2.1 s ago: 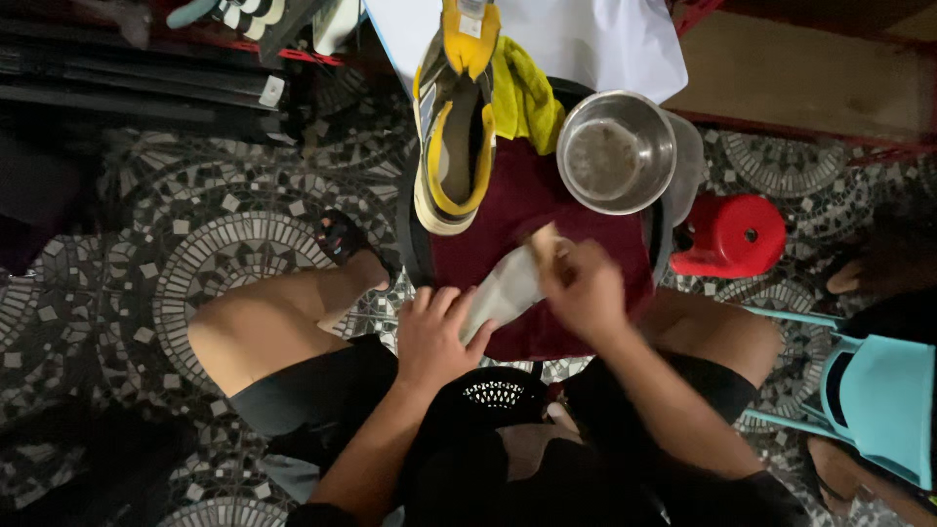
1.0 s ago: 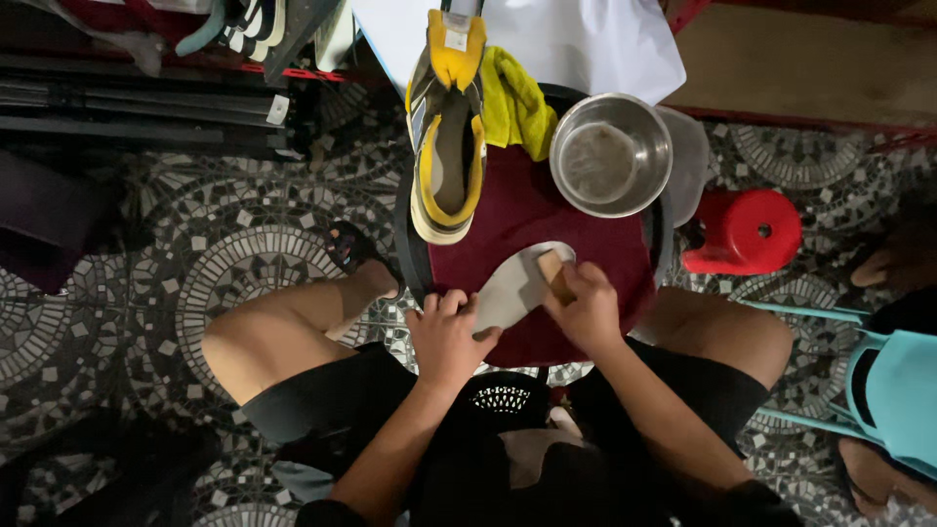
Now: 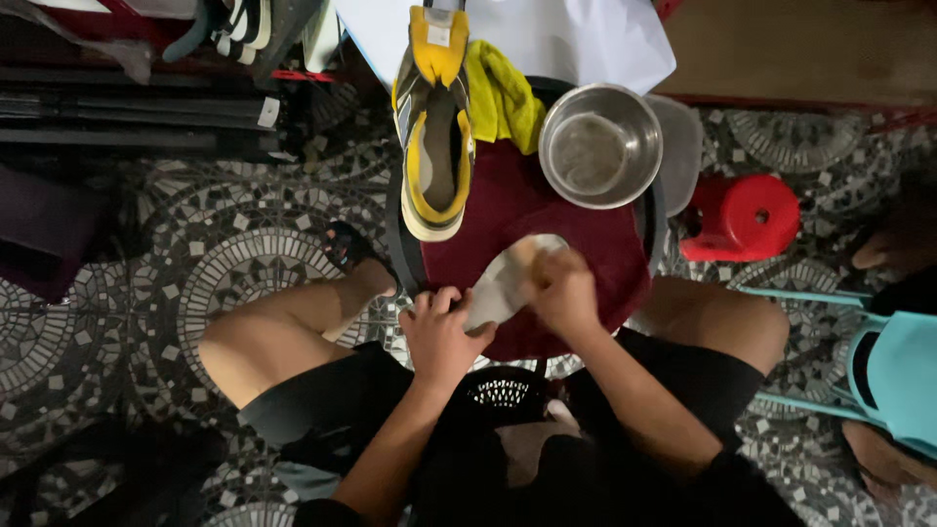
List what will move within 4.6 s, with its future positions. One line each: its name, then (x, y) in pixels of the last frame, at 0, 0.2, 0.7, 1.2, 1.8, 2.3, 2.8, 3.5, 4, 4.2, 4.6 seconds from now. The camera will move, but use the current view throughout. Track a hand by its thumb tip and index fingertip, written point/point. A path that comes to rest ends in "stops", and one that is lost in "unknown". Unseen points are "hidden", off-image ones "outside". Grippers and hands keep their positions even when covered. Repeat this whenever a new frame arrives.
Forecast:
wooden scrub brush: (531, 261) (568, 246) (551, 255) (507, 284) (566, 248) (541, 262) (500, 297) (556, 243) (573, 246) (541, 275) (558, 251)
right hand: (524, 282)/(535, 267) (559, 265)/(574, 246) (539, 272)/(549, 262) (500, 300)/(508, 288) (552, 267)/(563, 259) (534, 282)/(544, 271) (498, 316)/(503, 293) (550, 263)/(559, 257) (564, 264)/(575, 256) (532, 292)/(543, 281) (547, 268)/(552, 262)

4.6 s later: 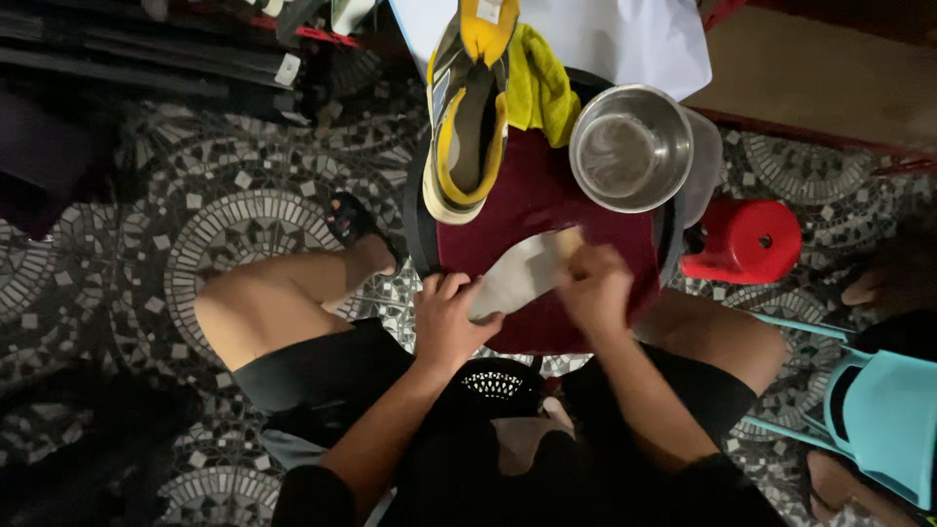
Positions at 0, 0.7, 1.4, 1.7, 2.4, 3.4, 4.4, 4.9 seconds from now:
white shoe insole: (511, 278) (508, 276) (515, 278) (514, 279) (528, 276) (575, 291) (525, 277) (525, 277)
wooden scrub brush: (574, 250) (517, 269) (584, 254) (552, 272) (661, 245) (705, 248) (694, 252) (658, 158)
left hand: (498, 320)/(483, 281) (500, 320)/(482, 282) (501, 317)/(483, 282) (502, 319)/(482, 282) (513, 270)/(525, 249) (599, 247)/(599, 254) (434, 281)/(441, 288) (442, 286)/(448, 298)
right hand: (560, 266)/(567, 261) (510, 285)/(516, 276) (571, 268)/(583, 267) (544, 285)/(555, 282) (679, 243)/(653, 254) (728, 259)/(685, 244) (720, 255)/(680, 249) (653, 163)/(672, 163)

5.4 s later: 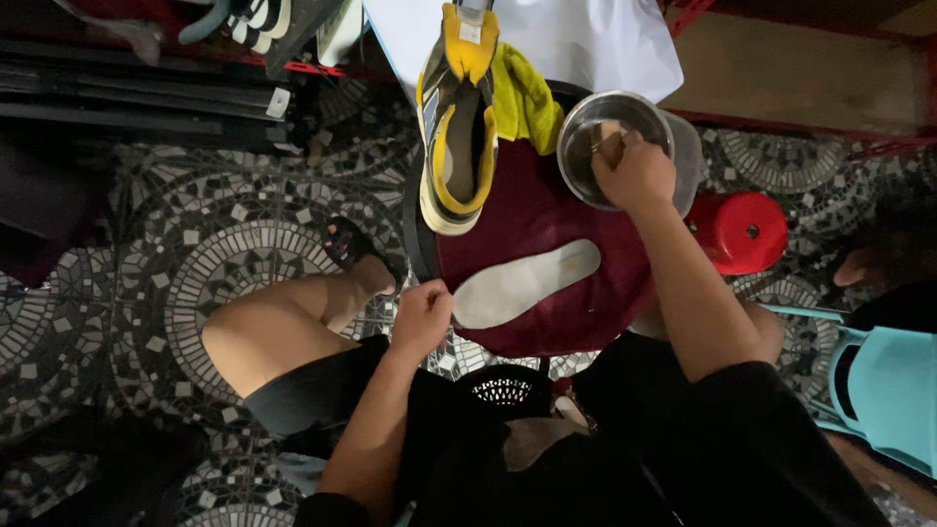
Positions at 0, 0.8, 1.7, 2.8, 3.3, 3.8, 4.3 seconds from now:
wooden scrub brush: (608, 145) (563, 260) (543, 278) (592, 255) (580, 254) (538, 289) (525, 290)
left hand: (447, 301)/(451, 314) (460, 288)/(474, 280) (458, 299)/(465, 298) (459, 304)/(463, 300) (459, 302)/(462, 299) (460, 301)/(471, 302) (466, 301)/(474, 302)
right hand: (597, 159)/(628, 144) (552, 276)/(571, 254) (539, 297)/(549, 275) (585, 270)/(597, 261) (573, 263)/(585, 260) (531, 304)/(542, 289) (516, 303)/(528, 297)

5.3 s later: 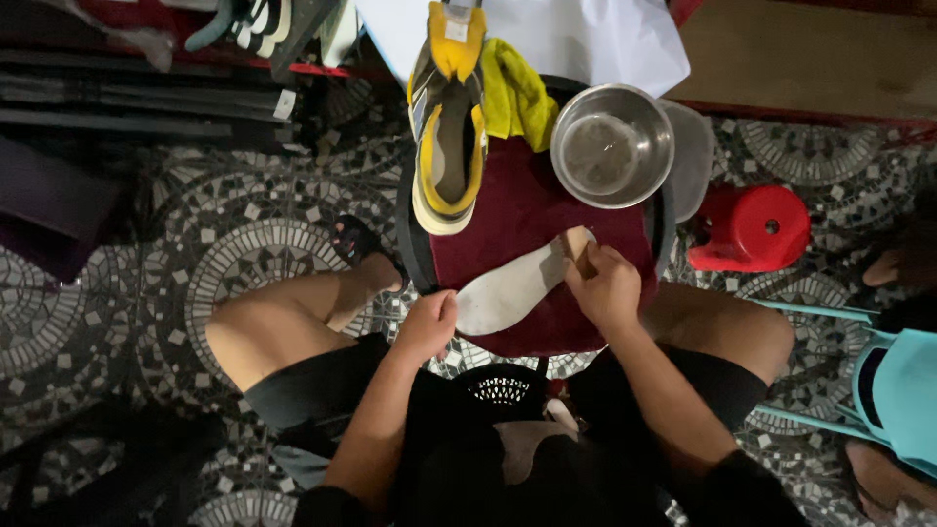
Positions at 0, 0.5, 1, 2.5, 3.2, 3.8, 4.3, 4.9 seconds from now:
white shoe insole: (521, 284) (526, 275) (526, 272) (549, 275) (566, 259) (492, 280) (502, 271) (485, 276)
wooden scrub brush: (578, 252) (515, 282) (503, 297) (643, 238) (705, 223) (691, 219) (685, 225) (680, 195)
left hand: (454, 303)/(465, 305) (457, 305)/(466, 310) (457, 298)/(465, 301) (524, 262)/(522, 252) (554, 246)/(547, 240) (467, 303)/(467, 282) (470, 299)/(468, 333) (528, 299)/(518, 248)
right hand: (569, 263)/(584, 252) (507, 302)/(519, 291) (498, 312)/(508, 299) (655, 236)/(649, 259) (731, 227)/(697, 219) (707, 223)/(679, 224) (708, 228)/(667, 227) (686, 193)/(683, 196)

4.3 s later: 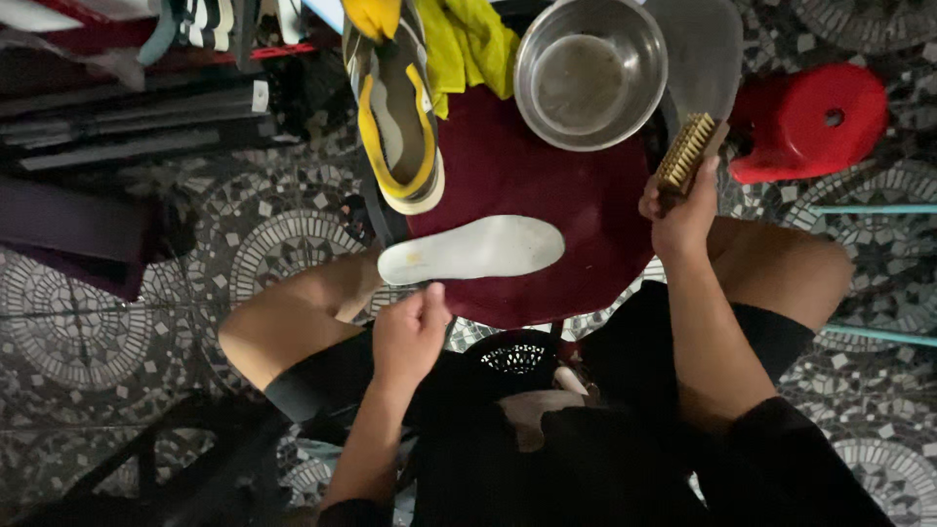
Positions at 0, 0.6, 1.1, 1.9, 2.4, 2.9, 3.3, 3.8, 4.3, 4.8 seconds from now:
white shoe insole: (473, 250) (459, 257) (456, 265) (462, 254) stops
wooden scrub brush: (690, 157) (667, 129) (596, 66) (588, 73) (549, 221) (558, 239) (567, 216) (540, 202) (566, 213) (575, 213)
left hand: (440, 286)/(447, 320) (509, 273)/(490, 220) (497, 292)/(490, 223) (515, 265)/(497, 214) (509, 259)/(492, 206) (514, 257)/(490, 206) (518, 256)/(488, 205) (509, 264)/(453, 186) (520, 267)/(468, 192) (523, 265)/(483, 204)
right hand: (717, 156)/(669, 162) (672, 126)/(672, 128) (590, 81)/(613, 76) (582, 79)/(606, 72) (546, 243)/(555, 224) (549, 257)/(563, 251) (561, 235)/(572, 226) (536, 221)/(546, 215) (558, 227)/(574, 223) (568, 229)/(580, 218)

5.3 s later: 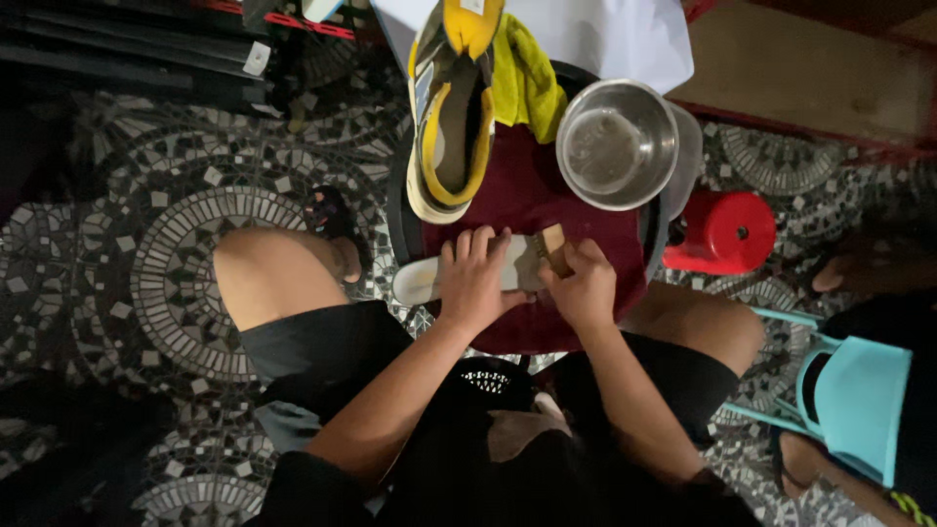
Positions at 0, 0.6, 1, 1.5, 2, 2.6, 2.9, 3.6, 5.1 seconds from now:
wooden scrub brush: (555, 250) (526, 269) (565, 268) (577, 277) (556, 270) (535, 241) (550, 245) (566, 252) (535, 281)
left hand: (523, 293)/(506, 232) (499, 299)/(481, 208) (511, 304)/(498, 236) (513, 301)/(501, 240) (514, 301)/(501, 237) (507, 303)/(468, 210) (513, 300)/(470, 214) (515, 301)/(494, 242) (511, 300)/(499, 240)
right hand: (548, 266)/(559, 260) (518, 283)/(527, 273) (550, 285)/(564, 275) (565, 292)/(582, 282) (541, 286)/(558, 280) (527, 260)/(540, 253) (543, 265)/(553, 258) (549, 273)/(569, 261) (523, 297)/(537, 284)

